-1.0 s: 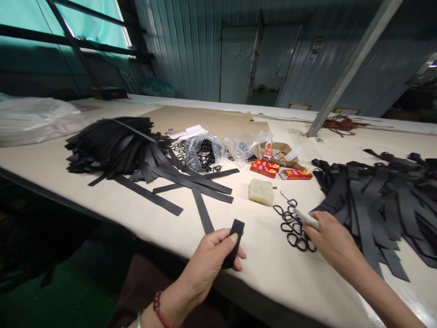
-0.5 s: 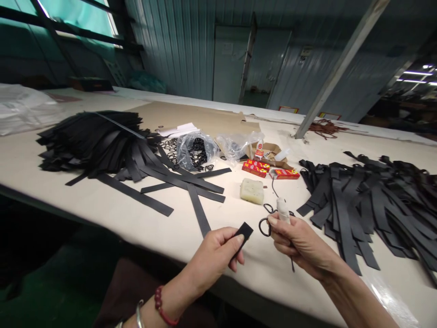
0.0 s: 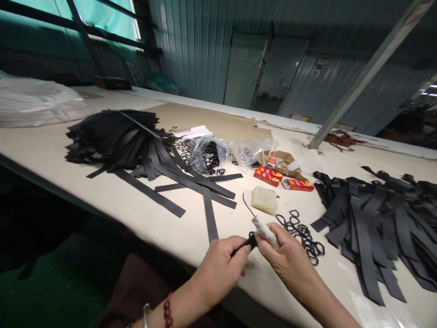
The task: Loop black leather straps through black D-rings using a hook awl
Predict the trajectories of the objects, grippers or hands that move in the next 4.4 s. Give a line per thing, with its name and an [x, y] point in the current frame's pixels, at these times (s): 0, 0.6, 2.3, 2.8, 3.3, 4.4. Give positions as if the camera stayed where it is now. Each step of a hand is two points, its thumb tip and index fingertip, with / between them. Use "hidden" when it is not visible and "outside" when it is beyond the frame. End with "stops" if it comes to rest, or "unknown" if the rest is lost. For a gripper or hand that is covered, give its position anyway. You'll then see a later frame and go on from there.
hook awl with white wrapped handle: [265, 231] [250, 228] [233, 238] [222, 238] [242, 235] [237, 257]
black leather strap: [244, 245] [228, 242] [221, 217] [216, 213] [220, 239] [211, 242]
black D-ring: [253, 238] hidden hidden [220, 224] hidden hidden
left hand: [249, 245]/[246, 268] [241, 241]/[248, 256] unknown
right hand: [259, 237]/[260, 242] [237, 233]/[242, 242] [238, 247]/[228, 236] [227, 241]/[221, 237] [242, 244]/[234, 241] [226, 261]/[227, 273]

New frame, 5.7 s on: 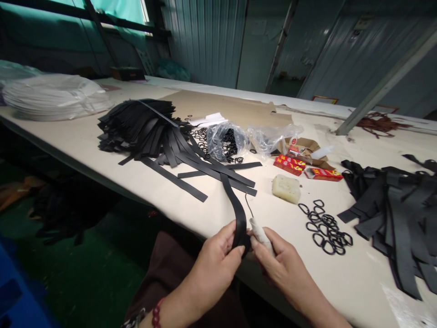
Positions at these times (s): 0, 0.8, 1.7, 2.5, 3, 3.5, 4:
hook awl with white wrapped handle: [261, 236] [252, 239] [251, 233] [253, 288] [255, 294] [258, 289] [269, 243]
black leather strap: [240, 224] [237, 215] [235, 229] [251, 237] [252, 238] [252, 235] [249, 231]
left hand: [248, 247]/[254, 217] [235, 230]/[241, 214] [240, 241]/[252, 250] [254, 255]/[261, 248] [255, 253]/[261, 252] [252, 253]/[259, 244] [250, 247]/[253, 231]
right hand: [250, 241]/[246, 237] [245, 243]/[237, 240] [238, 236]/[240, 243] [269, 279]/[253, 265] [273, 287]/[254, 263] [272, 275]/[254, 264] [253, 243]/[255, 256]

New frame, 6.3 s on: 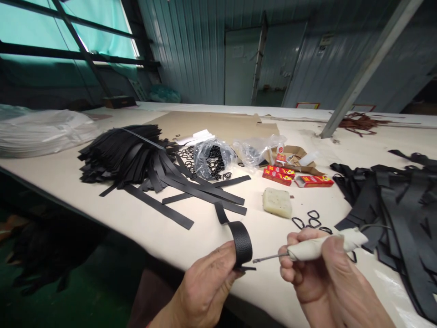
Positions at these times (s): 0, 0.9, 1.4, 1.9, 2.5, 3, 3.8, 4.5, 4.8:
hook awl with white wrapped handle: [321, 246] [292, 252] [283, 252] [268, 262] [251, 275] outside [263, 266] [258, 271] [252, 274]
black leather strap: [240, 240] [235, 253] [226, 252] [212, 247] [222, 259] [229, 261] [233, 264] [232, 266] [227, 267]
black D-ring: [247, 268] [235, 300] [224, 294] [211, 292] [225, 313] [230, 316] [237, 320] [243, 324] [239, 315]
left hand: [234, 274]/[250, 254] [240, 268]/[254, 286] [228, 263]/[241, 283] [213, 257]/[226, 271] [229, 276]/[245, 269] [238, 284]/[251, 288] [239, 280]/[258, 288] [240, 293]/[259, 292] unknown
right hand: [325, 231]/[296, 240] [289, 240]/[278, 245] [266, 244]/[264, 248] unknown

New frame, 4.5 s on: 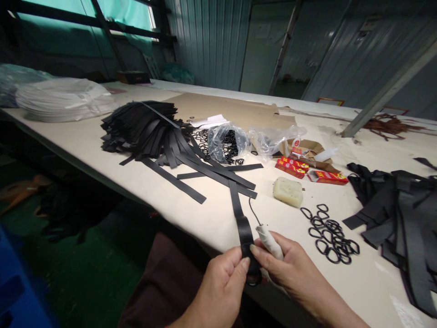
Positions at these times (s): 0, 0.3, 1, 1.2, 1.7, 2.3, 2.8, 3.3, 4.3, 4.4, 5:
hook awl with white wrapped handle: [269, 242] [263, 245] [262, 252] [264, 251] [272, 251] [285, 235] [273, 231] [278, 225] [271, 225] [268, 225] [265, 216]
black leather strap: [245, 236] [240, 237] [233, 230] [233, 231] [238, 238] [247, 228] [247, 233] [246, 237] [237, 232] [237, 231] [232, 239]
black D-ring: [253, 280] [249, 274] [252, 273] [253, 272] [255, 271] [242, 234] [247, 237] [252, 222] [247, 219] [245, 221] [241, 214]
right hand: [249, 246]/[253, 255] [245, 250]/[252, 259] [242, 249]/[250, 263] [245, 249]/[251, 263] [253, 250]/[262, 271] [265, 230]/[260, 238] [256, 231]/[260, 244] [263, 225]/[265, 237] [246, 227]/[257, 245] [245, 226]/[258, 247] [250, 220]/[250, 213]

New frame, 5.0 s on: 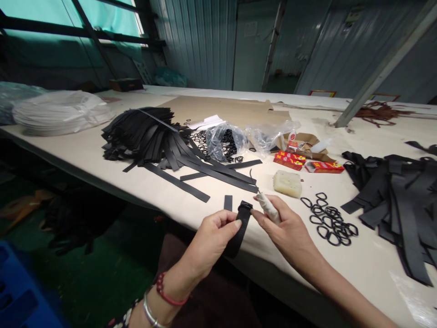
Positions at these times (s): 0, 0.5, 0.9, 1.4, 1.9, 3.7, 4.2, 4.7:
hook awl with white wrapped handle: [268, 207] [272, 206] [279, 210] [281, 217] [277, 245] hidden outside [314, 185]
black leather strap: [240, 230] [245, 227] [248, 231] [249, 224] [247, 242] hidden [381, 234] [360, 185]
black D-ring: [246, 207] [252, 207] [257, 210] [259, 215] [263, 242] hidden outside hidden
left hand: [247, 222]/[249, 224] [252, 224]/[253, 224] [257, 226]/[267, 244] [254, 229]/[256, 248] [246, 242]/[258, 257] unknown
right hand: [254, 211]/[254, 205] [257, 208]/[259, 214] [262, 211]/[263, 218] [263, 219]/[265, 219] [261, 243]/[263, 247] unknown

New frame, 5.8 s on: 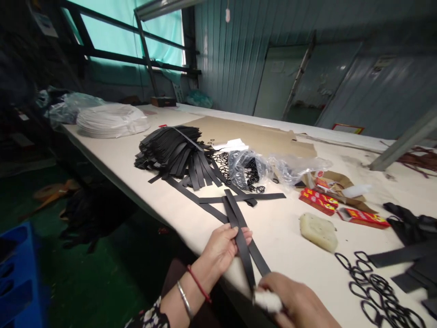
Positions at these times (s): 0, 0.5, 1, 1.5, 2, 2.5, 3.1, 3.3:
hook awl with white wrapped handle: [268, 301] [254, 221] [265, 192] [279, 265] [382, 300] [377, 281] [315, 291] [301, 288]
black leather strap: [240, 243] [232, 233] [223, 223] [256, 285] [277, 293] [299, 307] [271, 304] [258, 300]
black leather strap: [249, 239] [238, 216] [249, 204] [252, 219] stops
black D-ring: hidden hidden hidden hidden hidden hidden [287, 294] [273, 291]
right hand: [269, 283]/[260, 279] [239, 228]/[254, 240] [248, 196]/[253, 205] [258, 265]/[270, 284] [363, 302]/[356, 303] [368, 292]/[365, 291] [288, 287]/[288, 301] [282, 284]/[280, 298]

